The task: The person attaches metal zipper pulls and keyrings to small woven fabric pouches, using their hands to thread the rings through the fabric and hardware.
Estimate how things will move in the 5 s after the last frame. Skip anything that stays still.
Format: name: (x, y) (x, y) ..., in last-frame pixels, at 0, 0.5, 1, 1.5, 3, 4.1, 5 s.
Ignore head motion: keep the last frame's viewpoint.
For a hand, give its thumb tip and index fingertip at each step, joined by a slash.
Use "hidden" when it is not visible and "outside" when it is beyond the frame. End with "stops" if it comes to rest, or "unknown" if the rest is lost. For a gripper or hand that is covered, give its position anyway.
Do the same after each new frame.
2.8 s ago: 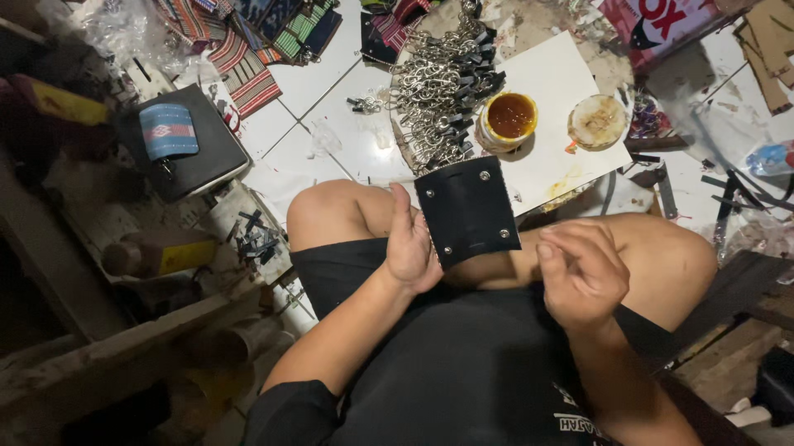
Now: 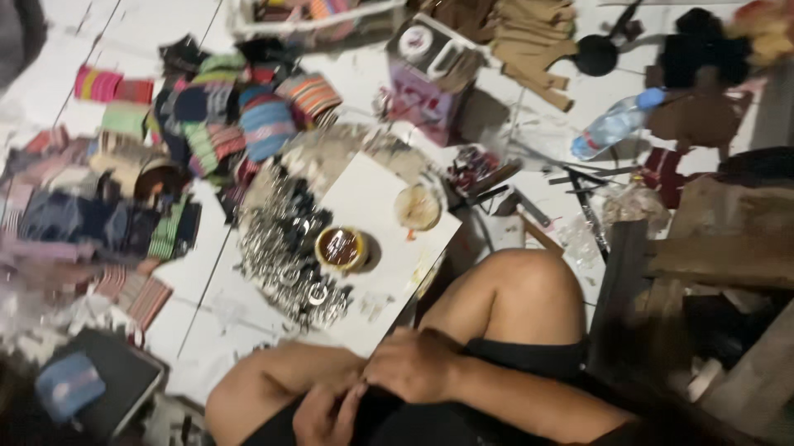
striped woven pouch with black lining: (378, 406) (390, 340) (373, 395) (364, 350) (390, 359) (407, 361) (445, 374)
left hand: (356, 393)/(343, 393) (349, 348)/(356, 357) (342, 386)/(386, 367) (388, 369)/(354, 325) (346, 345)/(370, 325) (385, 345)/(384, 327) (418, 356)/(418, 330)
right hand: (372, 380)/(370, 383) (410, 304)/(406, 294) (384, 366)/(365, 361) (398, 342)/(387, 332) (414, 340)/(410, 303) (420, 346)/(410, 314) (412, 329)/(406, 325)

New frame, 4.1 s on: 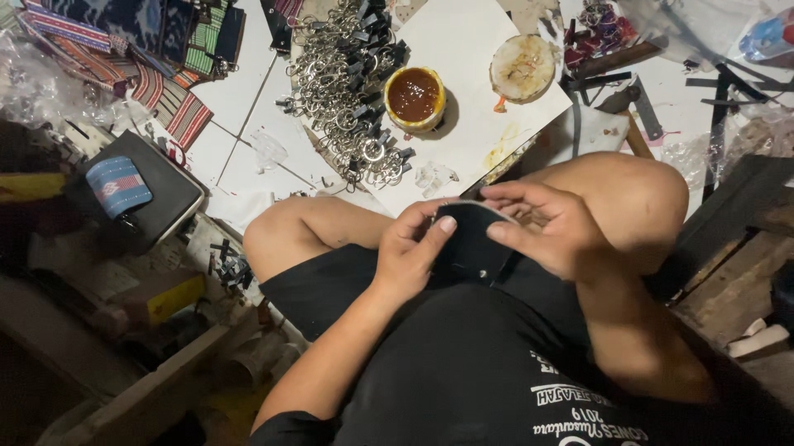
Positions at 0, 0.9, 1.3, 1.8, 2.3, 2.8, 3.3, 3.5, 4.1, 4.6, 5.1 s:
striped woven pouch with black lining: (471, 243) (509, 267) (506, 261) (518, 243) (501, 255) (502, 233) (501, 215) (499, 216) (490, 229) (479, 226) (450, 244)
left hand: (453, 221)/(454, 201) (483, 241)/(486, 214) (467, 238)/(464, 224) (488, 254)/(489, 251) (479, 254)/(483, 255) (470, 242)/(478, 245) (497, 234)/(500, 230) (497, 236)/(497, 234) (489, 242)/(483, 236) (470, 235)/(465, 212) (436, 246)/(442, 231)
right hand: (490, 232)/(487, 195) (487, 211)/(481, 206) (476, 223)/(479, 209) (499, 251)/(490, 241) (493, 251)/(482, 227) (484, 232)/(495, 199) (512, 227)/(511, 217) (515, 223)/(512, 220) (497, 237)/(497, 235) (486, 231)/(483, 231) (452, 245)/(454, 246)

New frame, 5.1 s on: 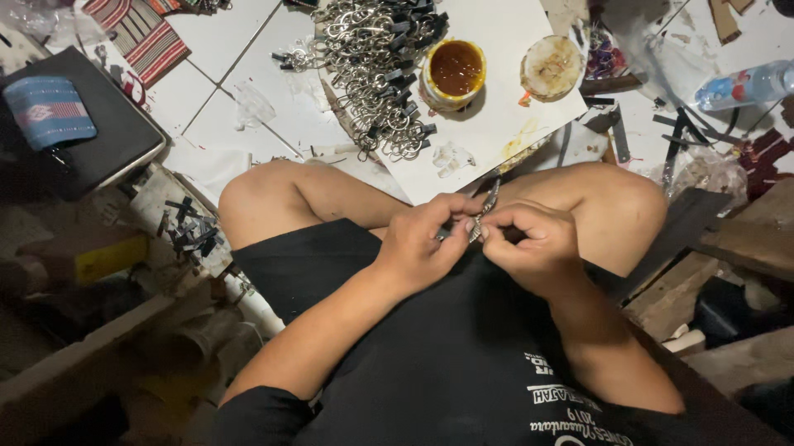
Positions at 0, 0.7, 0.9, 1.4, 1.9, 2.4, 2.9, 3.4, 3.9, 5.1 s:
striped woven pouch with black lining: (481, 221) (438, 247) (443, 236) (503, 178) (537, 134) (562, 151) (548, 151) (542, 151) (536, 158) (455, 212)
left hand: (470, 220)/(480, 205) (405, 216)/(413, 203) (420, 244)/(419, 212) (528, 237)/(525, 193) (528, 171)/(514, 139) (547, 178)/(536, 187) (554, 166)/(537, 180) (542, 171)/(529, 181) (536, 179)/(529, 180) (374, 207)/(362, 172)
right hand: (480, 223)/(482, 224) (450, 228)/(451, 208) (477, 215)/(481, 187) (560, 179)/(576, 162) (616, 158)/(609, 148) (641, 175)/(610, 188) (584, 180)/(589, 187) (584, 179)/(581, 182) (576, 186)/(577, 192) (501, 232)/(505, 217)

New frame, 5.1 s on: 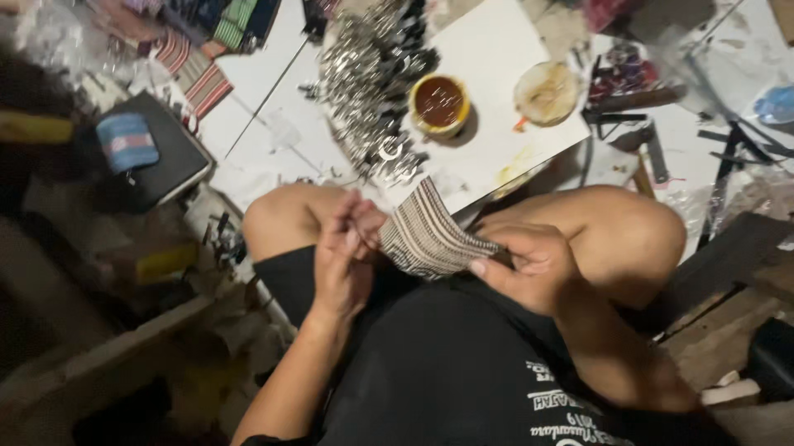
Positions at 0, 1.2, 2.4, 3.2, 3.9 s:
striped woven pouch with black lining: (432, 238) (314, 301) (315, 314) (314, 313) (357, 299)
metal keyring with clasp and black tab: hidden hidden hidden (379, 139) (407, 184)
left hand: (359, 229)/(354, 195) (305, 304)/(301, 292) (311, 299)/(313, 276) (311, 292)/(312, 277) (354, 287)/(354, 253)
right hand: (465, 262)/(473, 247) (339, 293)/(339, 295) (364, 175)/(347, 166) (380, 137)/(386, 127) (402, 192)/(415, 173)

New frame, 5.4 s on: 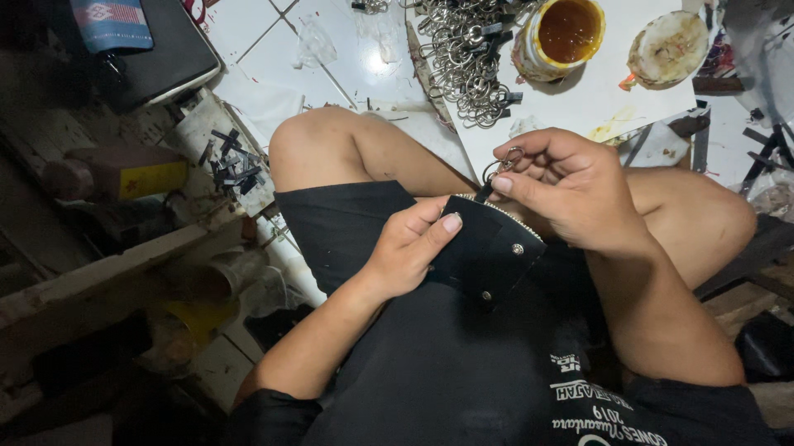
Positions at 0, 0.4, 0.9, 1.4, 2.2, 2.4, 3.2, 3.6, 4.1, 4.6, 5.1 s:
striped woven pouch with black lining: (489, 250) (492, 251) (493, 250) (494, 250) (496, 207) (486, 183) (468, 252) (466, 275) (468, 283) (474, 281) (477, 281)
metal keyring with clasp and black tab: (498, 173) (496, 174) (493, 176) (493, 178) (484, 148) (453, 137) (475, 181) (481, 210) (485, 231) (490, 224) (496, 224)
left hand: (457, 213)/(477, 201) (459, 214)/(480, 213) (456, 208)/(476, 219) (463, 206)/(481, 223) (462, 187)/(465, 158) (449, 179)/(444, 151) (471, 225)/(466, 212) (478, 243)/(478, 236) (485, 266)/(482, 250) (490, 259)/(487, 243) (489, 259)/(488, 245)
right hand: (507, 183)/(506, 151) (508, 184)/(504, 153) (502, 186)/(498, 156) (500, 189)/(495, 158) (507, 182)/(504, 161) (514, 169)/(541, 139) (486, 221)/(480, 219) (494, 204)/(484, 209) (492, 262)/(493, 246) (499, 225)/(493, 226) (503, 227)/(498, 232)

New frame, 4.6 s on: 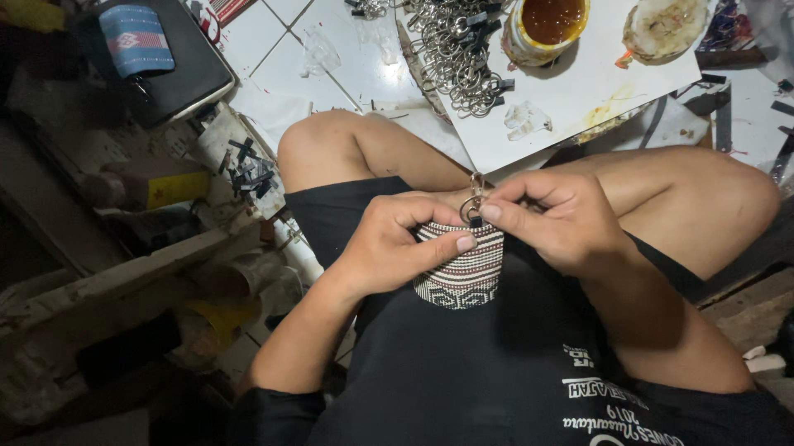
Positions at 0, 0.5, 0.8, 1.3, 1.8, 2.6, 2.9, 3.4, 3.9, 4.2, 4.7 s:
striped woven pouch with black lining: (459, 264) (462, 264) (460, 265) (474, 272) (473, 189) (450, 192) (445, 207) (448, 209) (445, 201) (447, 203) (440, 193)
metal keyring with clasp and black tab: (475, 208) (480, 208) (475, 215) (492, 247) (501, 150) (419, 145) (406, 194) (420, 161) (420, 139) (421, 139) (404, 129)
left hand: (473, 241)/(471, 226) (472, 241)/(472, 228) (475, 245)/(472, 233) (484, 274)/(482, 270) (493, 213)/(454, 133) (458, 185)/(447, 153) (466, 223)/(457, 179) (460, 198)/(451, 176) (449, 171)/(440, 161) (442, 168)/(437, 161) (430, 153)/(429, 151)
right hand: (483, 208)/(479, 210) (486, 210)/(483, 215) (488, 242)/(485, 239) (480, 278)/(492, 272) (502, 188)/(510, 173) (468, 216)/(484, 205) (472, 226)/(481, 218) (466, 223)/(483, 218) (460, 225)/(475, 231) (459, 227)/(480, 234) (454, 227)/(472, 223)

